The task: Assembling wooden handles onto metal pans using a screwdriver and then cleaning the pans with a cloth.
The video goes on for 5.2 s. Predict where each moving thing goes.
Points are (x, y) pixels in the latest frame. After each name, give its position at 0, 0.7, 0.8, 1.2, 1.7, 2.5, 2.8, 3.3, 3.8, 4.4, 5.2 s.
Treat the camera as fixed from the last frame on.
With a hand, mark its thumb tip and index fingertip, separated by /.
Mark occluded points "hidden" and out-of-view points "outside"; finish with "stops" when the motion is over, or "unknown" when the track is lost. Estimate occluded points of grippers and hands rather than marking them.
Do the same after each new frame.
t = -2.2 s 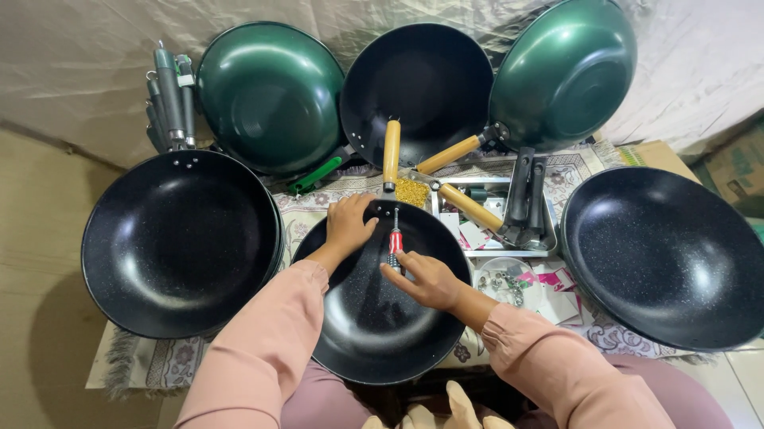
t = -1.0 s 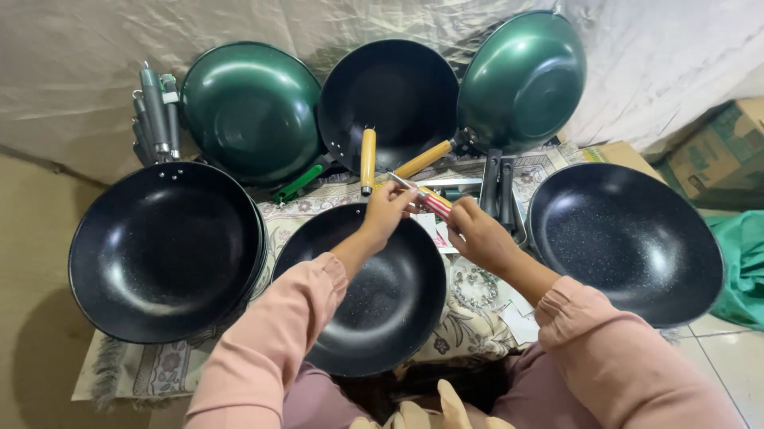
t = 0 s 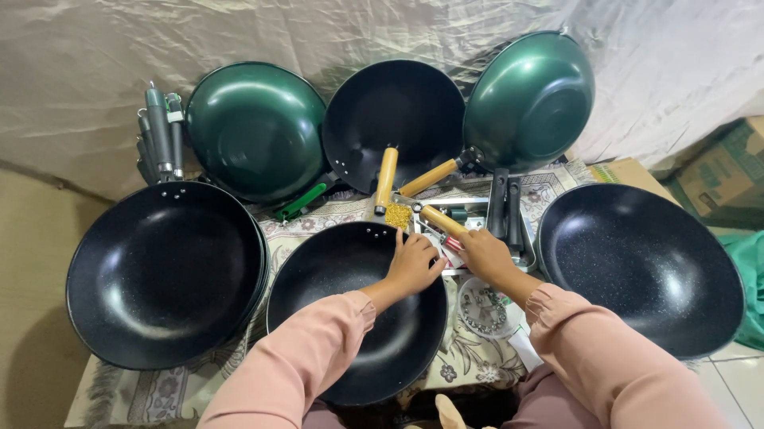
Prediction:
left hand: (445, 260)/(435, 262) (447, 298)/(454, 293) (442, 303)/(460, 297) (439, 322)/(461, 316) (436, 351)/(454, 350) (405, 241)/(414, 239) (392, 210)/(394, 210) (392, 218)/(384, 216) (386, 215)/(390, 212) (383, 196)/(387, 189) (382, 186)/(384, 184)
right hand: (462, 253)/(465, 245) (463, 247)/(467, 239) (463, 247)/(466, 239) (466, 244)/(464, 231) (461, 243)/(454, 224) (466, 264)/(453, 246) (440, 242)/(439, 227) (394, 215)/(396, 213) (397, 216)/(399, 215) (392, 198)/(392, 191) (392, 183)/(390, 182)

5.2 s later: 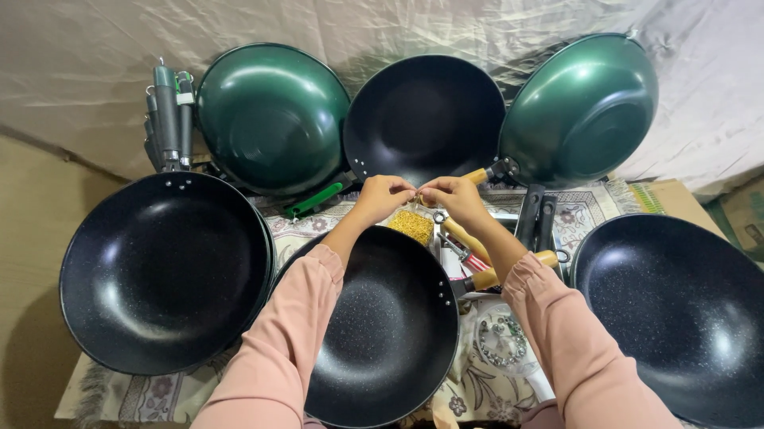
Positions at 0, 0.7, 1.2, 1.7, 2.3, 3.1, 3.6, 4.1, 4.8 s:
thin gold chain: (417, 197) (417, 196) (423, 189) (442, 194) (462, 258) hidden hidden hidden hidden
left hand: (410, 194)/(413, 192) (411, 192)/(413, 189) (410, 186)/(411, 183) (411, 183)/(414, 184) (461, 250)/(459, 249) (466, 245)/(463, 244) (455, 253)/(455, 251) (452, 254)/(456, 254) (461, 264)/(455, 256)
right hand: (422, 193)/(421, 191) (420, 203)/(420, 191) (434, 204)/(435, 202) (469, 214)/(469, 209) (504, 355)/(488, 332) (471, 249)/(469, 249) (467, 253)/(463, 251) (466, 254)/(465, 253) (470, 254)/(474, 252)

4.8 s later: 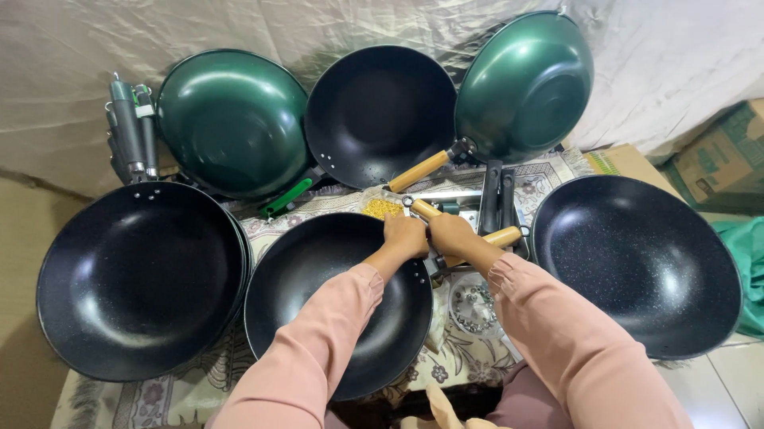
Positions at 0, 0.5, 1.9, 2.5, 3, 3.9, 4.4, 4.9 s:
left hand: (426, 245)/(420, 239) (421, 237)/(427, 236) (418, 302)/(423, 285) (416, 298)/(422, 281) (410, 294)/(418, 276) (409, 288)/(416, 277) (412, 285)/(416, 284) (408, 284)/(418, 290)
right hand: (434, 235)/(438, 233) (439, 236)/(440, 235) (434, 270)/(429, 264) (419, 286)/(416, 278) stops

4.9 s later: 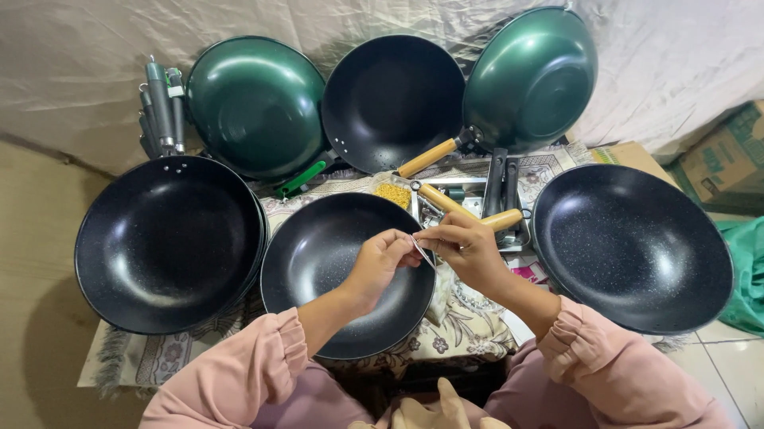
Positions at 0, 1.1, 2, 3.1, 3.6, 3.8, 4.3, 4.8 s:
thin gold chain: hidden (409, 224) (416, 241) (415, 242) (415, 246) (415, 247) (421, 243) (445, 230)
small white and pink paper tag: (424, 253) (392, 228) (398, 248) (410, 251) (414, 259) (415, 258) (430, 250) (449, 246)
left hand: (411, 240)/(420, 246) (380, 222)/(388, 238) (391, 233)/(388, 243) (395, 226)/(396, 237) (396, 227)/(398, 238) (396, 226)/(397, 237) (405, 225)/(405, 236) (443, 221)/(442, 230)
right hand: (421, 241)/(419, 235) (439, 227)/(439, 223) (433, 236)/(432, 229) (426, 243)/(424, 237) (429, 240)/(425, 235) (427, 244)/(429, 238) (436, 240)/(447, 236) (447, 232)/(450, 220)

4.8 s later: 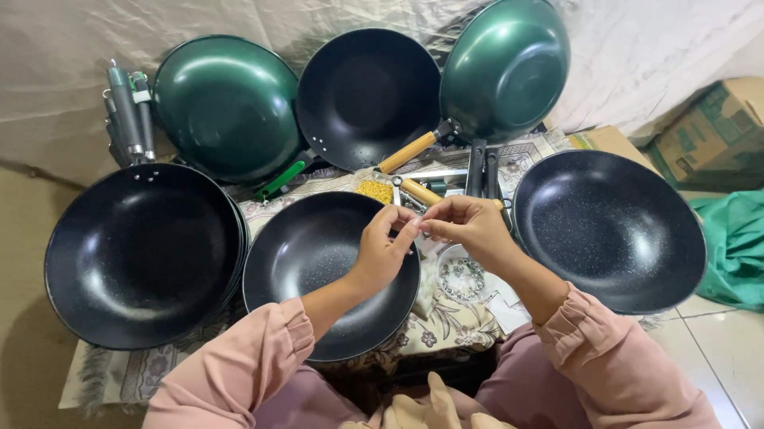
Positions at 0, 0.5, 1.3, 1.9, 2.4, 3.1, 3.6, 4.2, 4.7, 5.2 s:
black wok with wooden handle: (332, 275) (332, 275) (338, 290) (339, 308) (339, 301) (338, 293) stops
thin gold chain: (420, 228) (446, 215) (484, 194) (477, 186) (463, 175) (458, 165) (460, 165) (460, 166) (460, 159) (458, 155)
small white and pink paper tag: (425, 243) (442, 231) (484, 207) (491, 204) hidden hidden hidden hidden hidden hidden
left hand: (418, 219)/(417, 227) (445, 204)/(440, 212) (404, 244)/(401, 219) (393, 237)/(380, 220) (424, 191)/(417, 188) (454, 161)/(453, 161) (458, 162)/(458, 162) (456, 155)/(452, 158) (458, 152)/(455, 155) (459, 156)/(457, 144)
right hand: (422, 229)/(424, 217) (449, 215)/(450, 205) (484, 189)/(486, 183) (477, 181)/(477, 177) (465, 176)/(467, 175) (459, 169)/(457, 167) (457, 167)/(456, 165) (460, 168)/(460, 166) (462, 158)/(465, 152) (463, 158)/(463, 152)

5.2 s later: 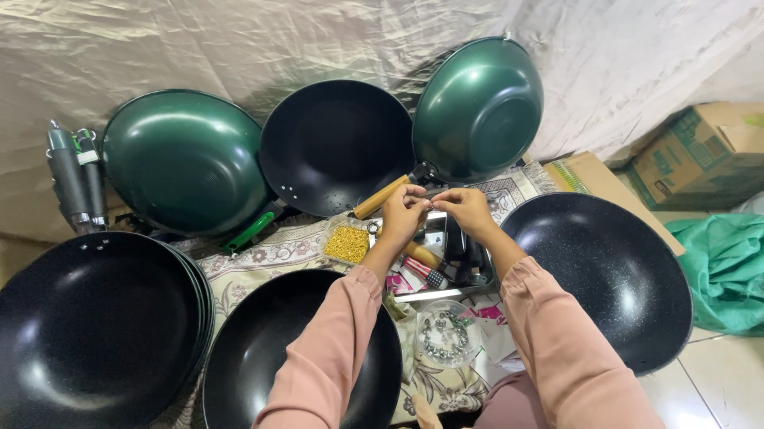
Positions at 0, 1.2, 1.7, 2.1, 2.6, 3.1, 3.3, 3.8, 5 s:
left hand: (429, 205)/(426, 193) (426, 209)/(417, 194) (426, 203)/(414, 192) (426, 204)/(413, 192) (426, 204)/(415, 195) (427, 203)/(415, 196) (428, 204)/(415, 197) (427, 202)/(416, 197) (422, 201)/(407, 193)

